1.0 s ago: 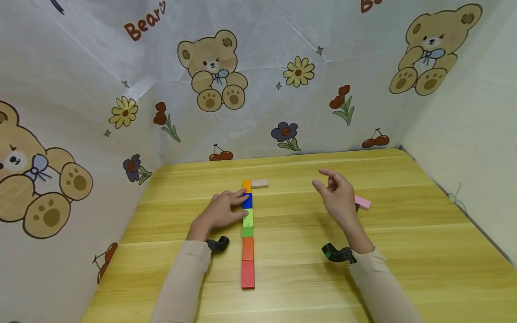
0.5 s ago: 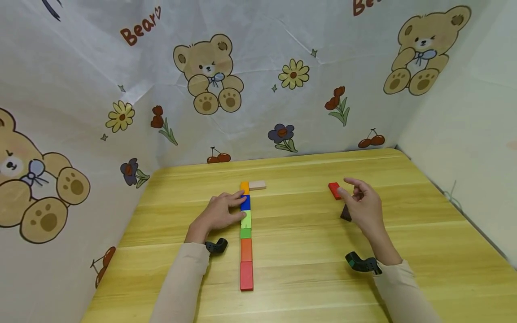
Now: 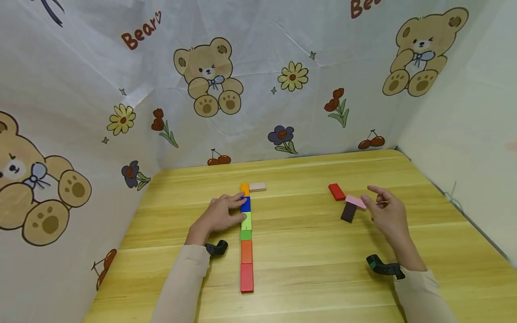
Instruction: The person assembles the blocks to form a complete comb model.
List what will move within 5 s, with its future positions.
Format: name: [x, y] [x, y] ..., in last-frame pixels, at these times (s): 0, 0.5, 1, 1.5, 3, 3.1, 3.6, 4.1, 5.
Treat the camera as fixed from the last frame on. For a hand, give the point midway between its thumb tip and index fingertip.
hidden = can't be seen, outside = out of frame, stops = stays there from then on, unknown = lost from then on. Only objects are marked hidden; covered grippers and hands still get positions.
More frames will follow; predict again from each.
pink block: [356, 202] [356, 202] [356, 202] [356, 202] [360, 195] [360, 194] [347, 186] [331, 182] [297, 187]
right hand: [369, 192] [371, 200] [369, 204] [368, 205] [373, 199] [372, 198] [361, 190] [343, 185] [309, 190]

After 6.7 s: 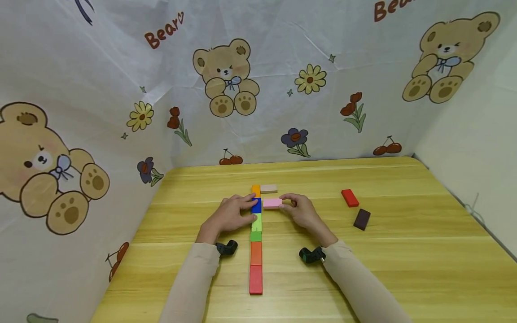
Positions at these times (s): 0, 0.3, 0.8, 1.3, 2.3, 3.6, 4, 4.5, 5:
right hand: [283, 202] [281, 204] [280, 205] [279, 205] [288, 198] [340, 195] [361, 202] [371, 216] [368, 220]

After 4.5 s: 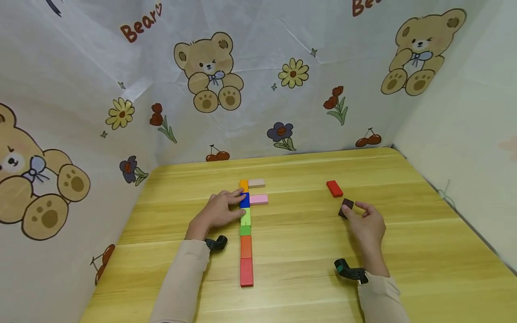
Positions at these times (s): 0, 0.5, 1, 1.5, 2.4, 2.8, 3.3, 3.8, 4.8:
dark brown block: [346, 209] [346, 208] [346, 208] [344, 206] [349, 201] [346, 195] [336, 183] [318, 184] [283, 195]
right hand: [354, 206] [352, 209] [349, 210] [350, 212] [359, 206] [356, 200] [346, 189] [328, 188] [294, 197]

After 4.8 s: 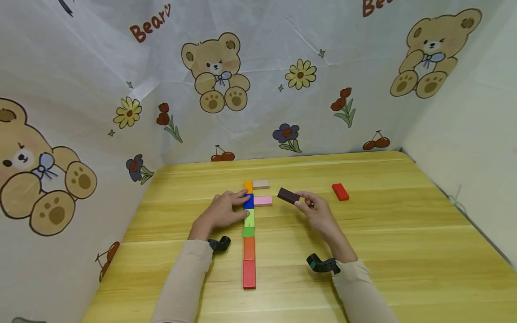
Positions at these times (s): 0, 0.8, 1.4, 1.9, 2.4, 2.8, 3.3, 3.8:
dark brown block: [288, 196] [269, 207] [265, 214] stops
right hand: [299, 200] [279, 208] [275, 214] [273, 216] [273, 216] [273, 210] [283, 194] [308, 177]

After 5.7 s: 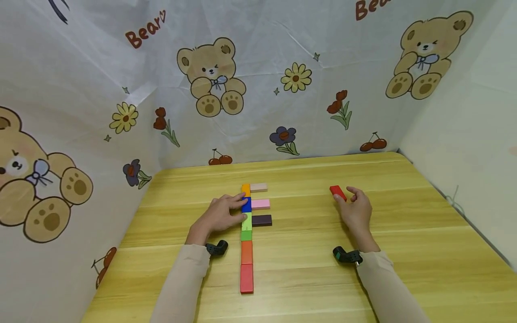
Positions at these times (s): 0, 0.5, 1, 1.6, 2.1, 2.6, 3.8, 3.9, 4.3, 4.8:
red block: [338, 193] [337, 194] [338, 194] [337, 194] [337, 194] [338, 193] [318, 180] [315, 180] [305, 186] [293, 200]
right hand: [346, 192] [345, 196] [345, 198] [345, 199] [345, 198] [345, 197] [327, 185] [323, 186] [313, 191] [302, 206]

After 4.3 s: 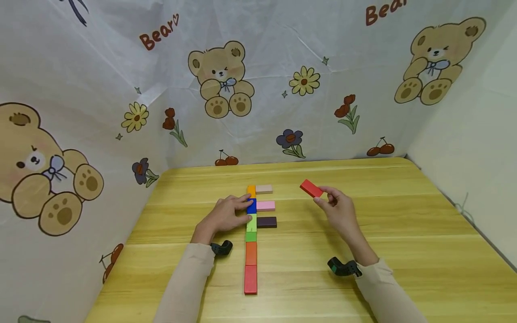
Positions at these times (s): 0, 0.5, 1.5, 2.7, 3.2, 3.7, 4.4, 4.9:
red block: [311, 188] [299, 202] [273, 229] [268, 236] stops
right hand: [320, 194] [308, 208] [282, 233] [277, 239] [275, 238] [275, 238] [276, 240] [281, 228]

